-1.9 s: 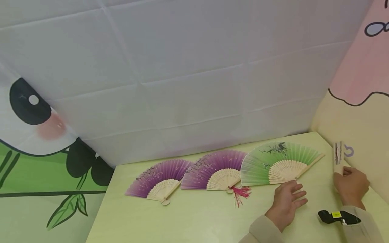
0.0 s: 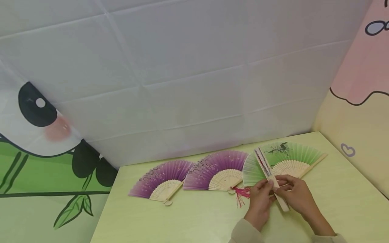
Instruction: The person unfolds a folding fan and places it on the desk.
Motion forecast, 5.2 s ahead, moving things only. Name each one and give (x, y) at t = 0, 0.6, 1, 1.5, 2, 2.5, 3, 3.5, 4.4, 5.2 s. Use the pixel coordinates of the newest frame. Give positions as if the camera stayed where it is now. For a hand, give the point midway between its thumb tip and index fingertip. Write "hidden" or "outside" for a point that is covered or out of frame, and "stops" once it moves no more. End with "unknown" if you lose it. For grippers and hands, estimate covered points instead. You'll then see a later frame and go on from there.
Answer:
white folding fan with red blossoms: (271, 179) (265, 182) (262, 181) (261, 179) (260, 177) (259, 175) (258, 173) (257, 172) (256, 168) (254, 166)
left hand: (266, 178) (260, 181) (254, 181) (250, 180) (245, 180) (239, 179) (233, 179) (229, 181) (228, 185) (226, 187)
right hand: (268, 182) (261, 180) (260, 181) (262, 180) (264, 177) (266, 177) (268, 176) (270, 175) (274, 175) (274, 176)

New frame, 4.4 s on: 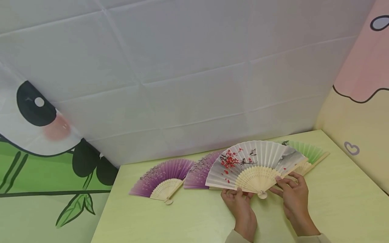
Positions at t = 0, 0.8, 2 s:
right hand: (276, 174) (276, 175) (282, 180)

